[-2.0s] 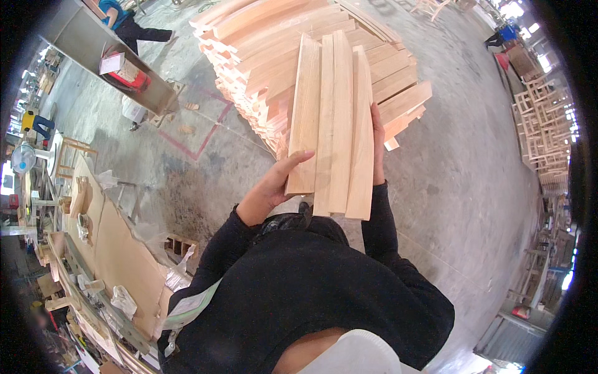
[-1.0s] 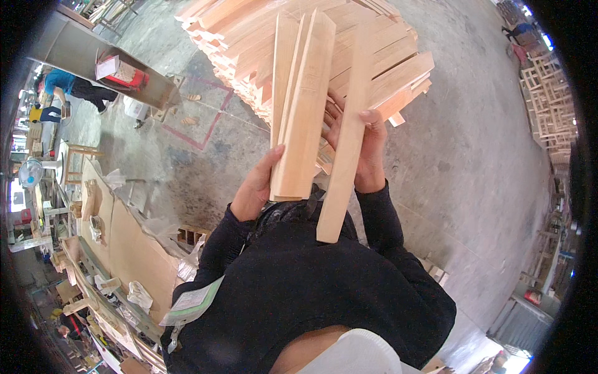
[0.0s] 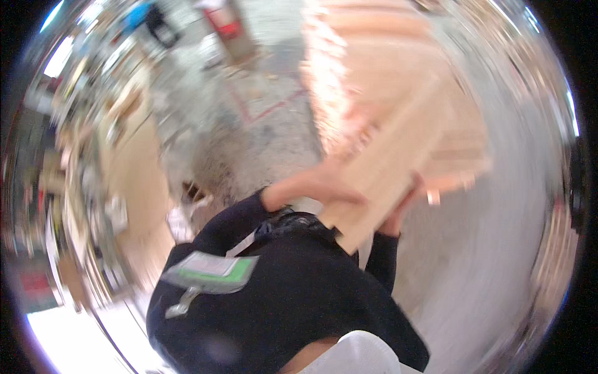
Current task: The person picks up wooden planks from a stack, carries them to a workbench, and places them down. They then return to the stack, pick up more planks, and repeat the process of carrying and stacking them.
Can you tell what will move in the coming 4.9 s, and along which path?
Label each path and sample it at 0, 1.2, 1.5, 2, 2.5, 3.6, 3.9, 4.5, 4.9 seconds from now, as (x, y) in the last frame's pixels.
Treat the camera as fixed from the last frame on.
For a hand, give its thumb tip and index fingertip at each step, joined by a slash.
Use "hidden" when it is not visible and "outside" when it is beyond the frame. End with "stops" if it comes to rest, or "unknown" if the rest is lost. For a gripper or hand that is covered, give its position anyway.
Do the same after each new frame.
bundle of curved wooden planks: (388, 164) (140, 194) (132, 211) (147, 212) (144, 209) (143, 213) stops
left hand: (361, 200)/(362, 157) (163, 181)/(169, 180) (148, 201)/(156, 202) (162, 210)/(170, 210) (168, 202)/(179, 194) (167, 204)/(183, 202) (186, 207)/(196, 203) (156, 128)/(162, 124) (104, 123)/(108, 117)
right hand: (418, 176)/(399, 157) (171, 176)/(172, 170) (158, 190)/(160, 188) (175, 192)/(177, 188) (173, 198)/(178, 197) (168, 176)/(180, 181) (193, 143)/(199, 146) (232, 79)/(236, 82) (236, 75)/(241, 80)

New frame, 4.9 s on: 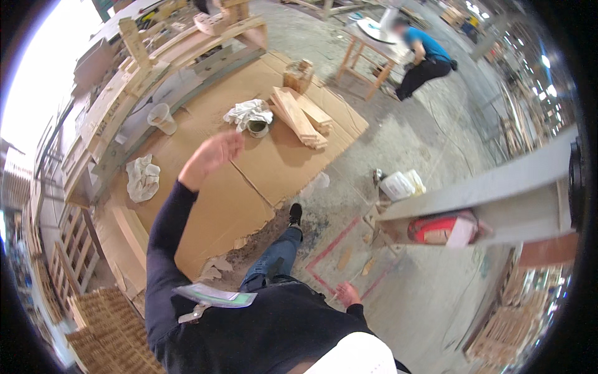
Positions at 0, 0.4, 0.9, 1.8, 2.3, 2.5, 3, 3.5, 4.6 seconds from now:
wooden holder with glue cup: (235, 11) (235, 11) (234, 12) (211, 12) (192, 220) (178, 251) (150, 210) stops
left hand: (227, 133)/(240, 134) (219, 16)/(223, 22) (215, 1)/(216, 5) (179, 8)/(191, 7) (167, 238)/(177, 234) (160, 268)/(168, 261) (133, 216)/(141, 212) (135, 208)/(145, 207) (132, 202)/(141, 199)
right hand: (346, 281)/(341, 283) (379, 244)/(375, 249) (381, 238)/(378, 243) (382, 199)/(376, 202) (347, 195)/(345, 199) (312, 203)/(310, 206) (171, 230)/(172, 244) (162, 236)/(166, 240) (168, 220)/(170, 223)

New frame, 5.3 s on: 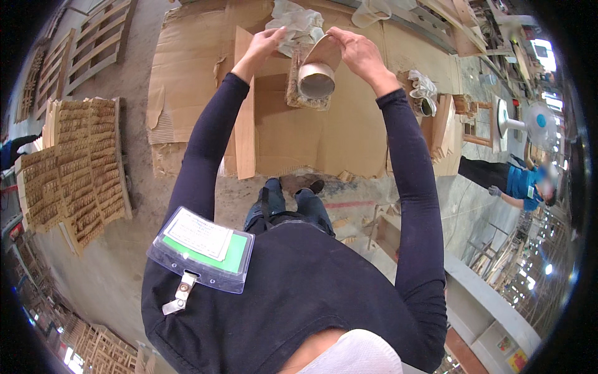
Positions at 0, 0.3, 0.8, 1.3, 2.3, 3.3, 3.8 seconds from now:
bundle of curved wooden planks: (246, 108) (246, 108) (249, 99) (248, 96) (243, 83) stops
left hand: (283, 31)/(284, 34) (244, 98)/(229, 91) (252, 127)/(249, 127) (247, 145)/(255, 149) (235, 191)/(241, 190) (258, 265)/(257, 261) (185, 334)/(185, 329)
right hand: (338, 40)/(333, 33) (334, 38)/(333, 25) (268, 147)/(272, 138) (255, 130)/(240, 147) (315, 162)/(309, 165) (272, 191)/(276, 195) (188, 233)/(190, 235)

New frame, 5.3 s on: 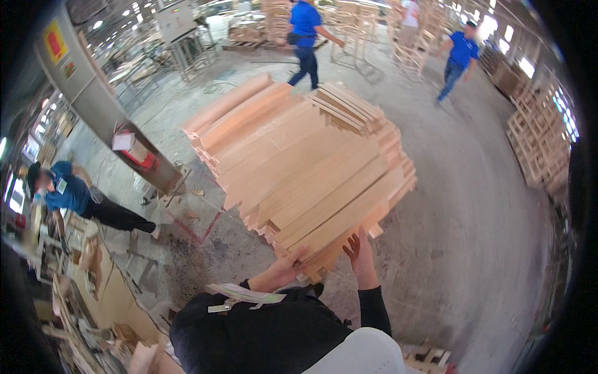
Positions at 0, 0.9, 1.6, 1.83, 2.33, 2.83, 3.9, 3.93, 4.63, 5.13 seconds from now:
bundle of curved wooden planks: (344, 217) (343, 220) (348, 223) (359, 231) (365, 209) (286, 255) (200, 353) (200, 353) (152, 345) (153, 364)
single curved wooden plank: hidden hidden hidden hidden hidden hidden (171, 334) (170, 334) (130, 324) (114, 336)
left hand: (303, 247)/(305, 245) (294, 251)/(288, 248) (313, 272)/(297, 266) (324, 288)/(302, 266) (366, 276)/(330, 238) (340, 289)/(279, 306) (187, 365)/(188, 356) (186, 366)/(188, 356) (146, 352)/(149, 342) (151, 372)/(145, 360)
right hand: (363, 230)/(357, 229) (346, 216)/(340, 216) (358, 223)/(346, 229) (369, 233)/(352, 233) (366, 253)/(351, 236) (327, 264)/(304, 270) (202, 354)/(192, 339) (200, 353)/(190, 339) (144, 336)/(137, 326) (123, 329)/(137, 336)

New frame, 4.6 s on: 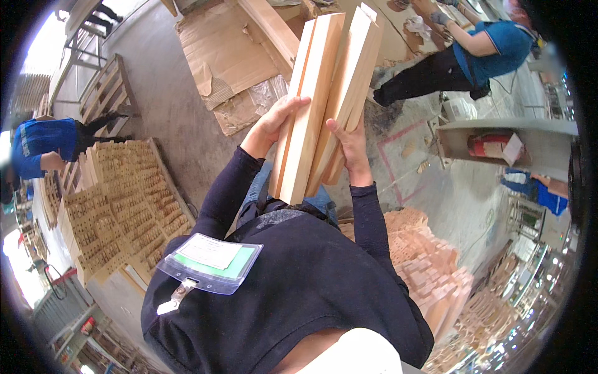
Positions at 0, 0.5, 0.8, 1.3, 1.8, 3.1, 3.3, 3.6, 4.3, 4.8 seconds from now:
bundle of curved wooden planks: (308, 108) (272, 77) (265, 61) (251, 70) (243, 67) (238, 64) (250, 62) (252, 60) (252, 58) (253, 53)
single curved wooden plank: (357, 98) (344, 33) (311, 40) (277, 33) (268, 33) (308, 39) (299, 31) (293, 16) (314, 19) (350, 25)
left hand: (300, 96)/(313, 99) (258, 68)/(283, 62) (261, 58)/(272, 58) (239, 65)/(257, 67) (232, 65)/(248, 66) (237, 58)/(238, 60) (257, 64)/(231, 61) (259, 65)/(231, 58) (269, 68)/(241, 51) (273, 69)/(247, 48)
right hand: (332, 121)/(348, 99) (356, 79)/(331, 80) (303, 66)/(306, 50) (285, 47)/(275, 42) (279, 45)/(266, 45) (309, 60)/(310, 57) (299, 50)/(308, 34) (316, 49)/(318, 18) (339, 54)/(344, 31) (371, 45)/(355, 40)

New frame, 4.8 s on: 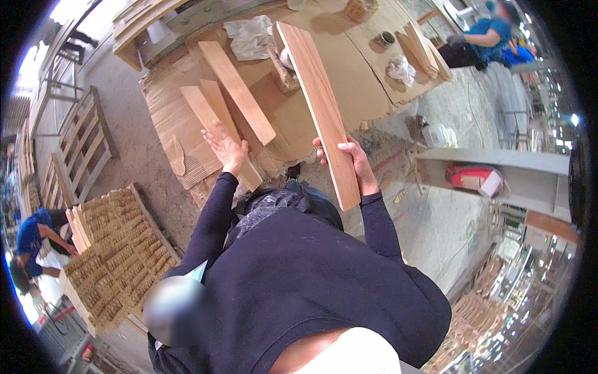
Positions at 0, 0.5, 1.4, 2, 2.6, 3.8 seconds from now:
single curved wooden plank: (322, 114) (358, 144) (362, 221) (304, 279) (246, 311) (232, 356)
left hand: (243, 141)/(213, 123) (222, 144)/(201, 139) (213, 151)/(196, 142) (214, 187)/(206, 177) (350, 311)/(363, 312) outside
right hand: (343, 145)/(326, 131) (364, 182)/(356, 155) (342, 251)/(364, 249) (285, 290)/(298, 291) (234, 311)/(236, 313) (232, 359)/(228, 356)

